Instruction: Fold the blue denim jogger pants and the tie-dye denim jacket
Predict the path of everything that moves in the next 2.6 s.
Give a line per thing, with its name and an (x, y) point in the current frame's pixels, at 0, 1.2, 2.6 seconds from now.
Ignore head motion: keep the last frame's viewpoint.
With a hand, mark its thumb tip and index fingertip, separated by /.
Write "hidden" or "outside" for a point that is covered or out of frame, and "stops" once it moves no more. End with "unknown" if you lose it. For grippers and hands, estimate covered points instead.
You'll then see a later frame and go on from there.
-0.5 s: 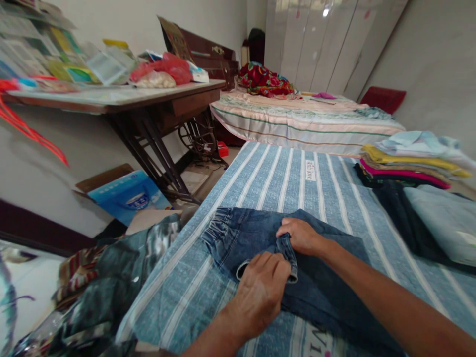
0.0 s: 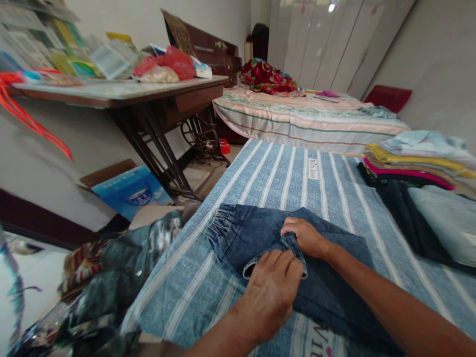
blue denim jogger pants: (309, 270) (279, 254) (290, 265)
left hand: (288, 279)/(301, 274) (333, 281)/(328, 257) (250, 229)/(251, 213)
right hand: (286, 237)/(282, 242) (296, 239)/(290, 238) (284, 239)/(278, 227)

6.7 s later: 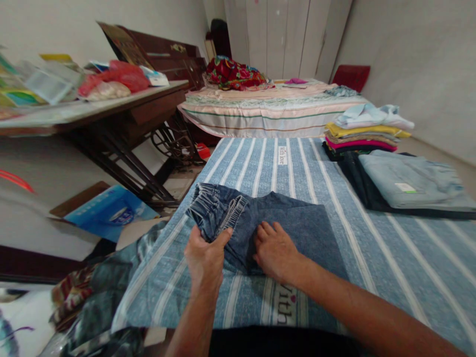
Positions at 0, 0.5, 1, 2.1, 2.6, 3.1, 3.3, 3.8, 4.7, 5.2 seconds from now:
blue denim jogger pants: (260, 233) (283, 228) (296, 229) (288, 231) (287, 232) (287, 232) (287, 232) (283, 233) (287, 235) (287, 237)
left hand: (228, 230)/(213, 222) (268, 234)/(254, 213) (293, 255)/(306, 237) (306, 276)/(311, 253) (301, 235)/(295, 217) (291, 222)/(290, 214) (282, 203)/(282, 201) (284, 196)/(274, 202) (283, 193)/(271, 196) (280, 192)/(272, 195)
right hand: (254, 251)/(255, 239) (293, 225)/(281, 224) (322, 219)/(318, 215) (295, 233)/(295, 217) (294, 242)/(294, 219) (292, 245)/(294, 222) (289, 243)/(294, 221) (289, 243)/(293, 220) (292, 246)/(295, 224) (293, 248)/(297, 226)

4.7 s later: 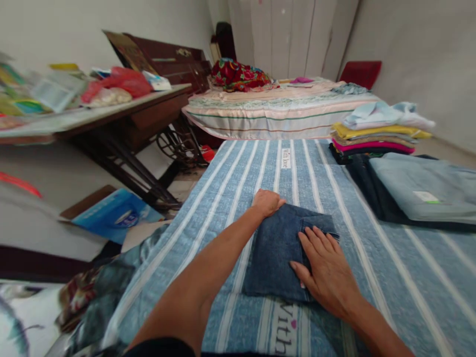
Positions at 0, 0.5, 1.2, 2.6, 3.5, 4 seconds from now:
left hand: (286, 200)/(273, 203) (282, 198)/(274, 201) (314, 221)/(307, 212) (321, 283)/(308, 234) (320, 277)/(307, 234) (319, 277)/(307, 234)
right hand: (293, 261)/(298, 235) (295, 264)/(300, 238) (296, 263)/(300, 238) (314, 240)/(313, 223) (309, 241)/(311, 225) (314, 242)/(317, 224)

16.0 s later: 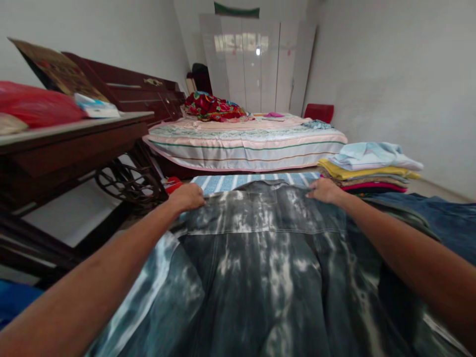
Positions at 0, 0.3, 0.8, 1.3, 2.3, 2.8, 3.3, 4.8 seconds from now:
gray-green tie-dye denim jacket: (260, 273) (251, 257) (260, 286) (261, 304) (287, 345) (276, 308) (262, 298) (267, 263)
left hand: (203, 202)/(199, 202) (193, 170)/(186, 168) (199, 261)/(201, 248) outside unknown

